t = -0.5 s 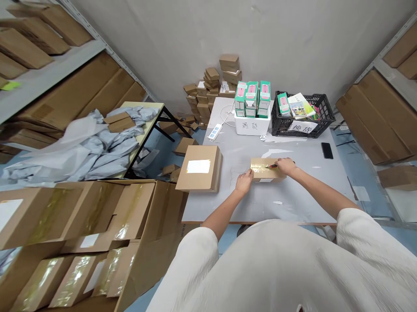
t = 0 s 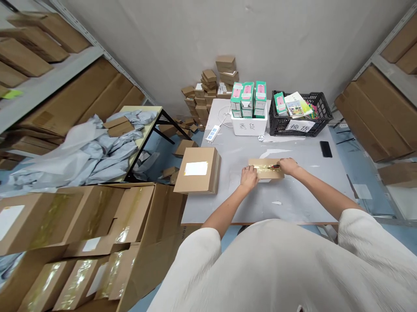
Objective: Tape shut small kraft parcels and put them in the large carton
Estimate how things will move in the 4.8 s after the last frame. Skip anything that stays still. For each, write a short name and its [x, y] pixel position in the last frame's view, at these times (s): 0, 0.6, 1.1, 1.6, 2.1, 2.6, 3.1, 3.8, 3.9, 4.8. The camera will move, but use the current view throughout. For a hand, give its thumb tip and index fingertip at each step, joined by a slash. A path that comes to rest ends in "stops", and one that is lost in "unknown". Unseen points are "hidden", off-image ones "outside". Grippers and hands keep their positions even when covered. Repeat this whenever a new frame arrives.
small kraft parcel box: [266, 169] [266, 171] [265, 172] [266, 172] [265, 172] [264, 175] stops
red and black utility knife: [278, 166] [277, 168] [280, 168] [289, 168] [291, 169] [290, 173] [287, 174] [297, 186] [295, 188] [296, 183]
left hand: [207, 180]/[207, 173] [213, 181]/[214, 170] [212, 182]/[214, 169] [211, 181]/[213, 169] [211, 181]/[213, 169] [222, 181]/[223, 171] [221, 182]/[222, 171] [221, 181]/[222, 171] [221, 180]/[222, 171] [220, 170]/[222, 162]
right hand: [231, 168]/[229, 169] [230, 169]/[228, 169] [233, 168]/[231, 169] [243, 167]/[240, 168] [245, 168]/[242, 170] [244, 169]/[241, 170] [240, 172]/[237, 172] [238, 181]/[239, 182] [238, 183]/[240, 183] [243, 179]/[239, 174]

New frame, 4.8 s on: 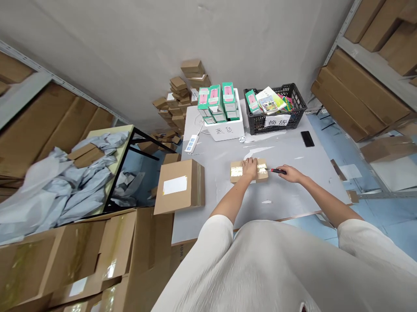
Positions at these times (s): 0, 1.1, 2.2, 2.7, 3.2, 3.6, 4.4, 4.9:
red and black utility knife: [279, 171] [275, 170] [275, 170] [276, 166] [278, 160] [257, 157] [261, 166] [257, 165]
left hand: [206, 170]/[207, 162] [206, 169]/[207, 160] [205, 170]/[205, 163] [205, 170]/[205, 163] [206, 172]/[206, 164] [204, 182]/[201, 169] [188, 175]/[193, 172] [208, 180]/[195, 168]
right hand: [229, 175]/[224, 171] [226, 174]/[222, 168] [227, 174]/[221, 168] [229, 171]/[224, 166] [231, 166]/[228, 160] [212, 165]/[210, 162] [212, 176]/[212, 173] [206, 174]/[206, 172]

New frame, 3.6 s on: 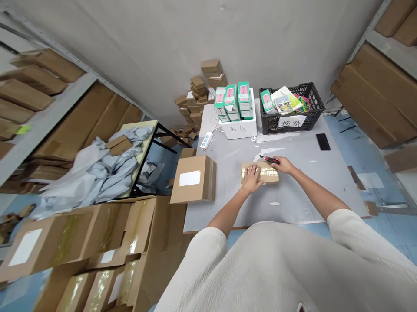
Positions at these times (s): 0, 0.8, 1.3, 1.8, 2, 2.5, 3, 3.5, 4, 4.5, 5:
red and black utility knife: [271, 160] [274, 171] [271, 169] [268, 162] [269, 166] [278, 165] [281, 167] [280, 166] [277, 165] [280, 169] [285, 170]
left hand: [213, 181]/[210, 169] [198, 174]/[202, 171] [217, 180]/[205, 167] [205, 189]/[207, 170] [198, 185]/[205, 169] [207, 182]/[210, 171] stops
right hand: [222, 166]/[220, 163] [222, 176]/[222, 173] [215, 174]/[216, 173] [218, 171]/[218, 168] [218, 173]/[218, 171] [226, 169]/[224, 171] [229, 171]/[229, 171] [230, 167]/[228, 168] [228, 168]/[225, 168] [230, 174]/[228, 174] [232, 174]/[233, 176]

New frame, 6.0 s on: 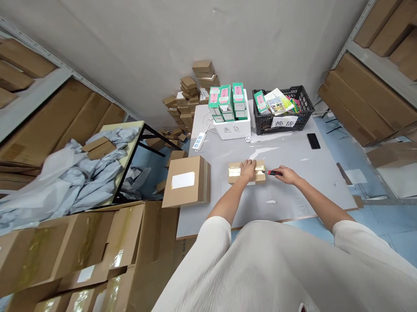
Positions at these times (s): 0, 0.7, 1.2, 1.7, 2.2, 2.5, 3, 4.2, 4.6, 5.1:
red and black utility knife: [275, 172] [272, 171] [274, 171] [277, 164] [280, 165] [282, 165] [274, 161] [275, 165] stops
left hand: [204, 172]/[206, 164] [205, 171]/[206, 163] [204, 170]/[206, 164] [204, 171]/[205, 164] [205, 172]/[205, 164] [205, 173]/[204, 165] [195, 178]/[196, 171] [190, 177]/[185, 166] stops
right hand: [225, 177]/[220, 172] [224, 176]/[221, 171] [225, 176]/[221, 171] [230, 171]/[227, 166] [233, 173]/[232, 168] [238, 175]/[238, 171] [235, 177]/[239, 173] [214, 171]/[211, 163] [213, 172]/[211, 164] [211, 168]/[211, 166]

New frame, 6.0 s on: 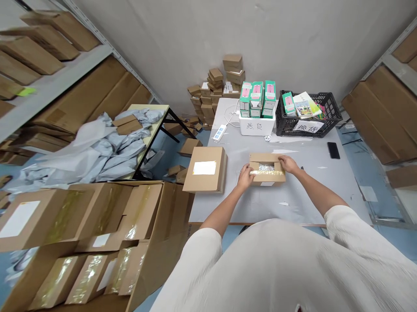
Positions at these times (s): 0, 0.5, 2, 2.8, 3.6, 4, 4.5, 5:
left hand: [203, 176]/[204, 172] [204, 186]/[206, 183] [202, 186]/[204, 163] [203, 187]/[205, 160] [206, 188]/[205, 161] stops
right hand: [231, 162]/[226, 160] [229, 166]/[225, 162] [233, 170]/[233, 157] [226, 174]/[222, 166] [209, 176]/[208, 171] [209, 179]/[207, 169] [209, 181]/[207, 171] [213, 176]/[211, 167]

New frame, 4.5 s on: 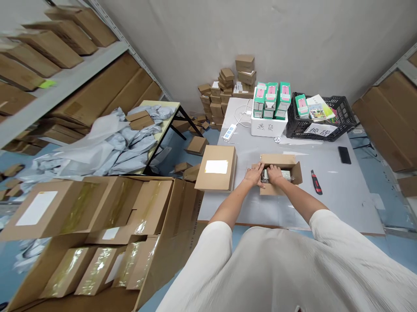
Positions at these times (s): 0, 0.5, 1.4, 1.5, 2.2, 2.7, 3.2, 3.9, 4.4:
small kraft parcel box: [278, 174] [279, 176] [280, 179] [280, 178] [277, 162] [276, 158] [282, 156] stops
green and white product box: [278, 175] [277, 172] [288, 158] [289, 156] [299, 151] [294, 162] [289, 182] [284, 189] [284, 189]
left hand: [216, 190]/[215, 163] [216, 189]/[214, 162] [214, 186]/[211, 160] [214, 186]/[211, 160] [213, 165]/[207, 148] [206, 165]/[205, 152] [225, 181]/[225, 166] [225, 190]/[227, 178] [226, 190]/[231, 176]
right hand: [218, 182]/[216, 171] [223, 177]/[221, 168] [233, 158]/[237, 147] [235, 156]/[239, 145] [244, 149]/[251, 141] [241, 159]/[246, 149] [234, 184]/[237, 171] [229, 188]/[231, 178] [227, 184]/[228, 177]

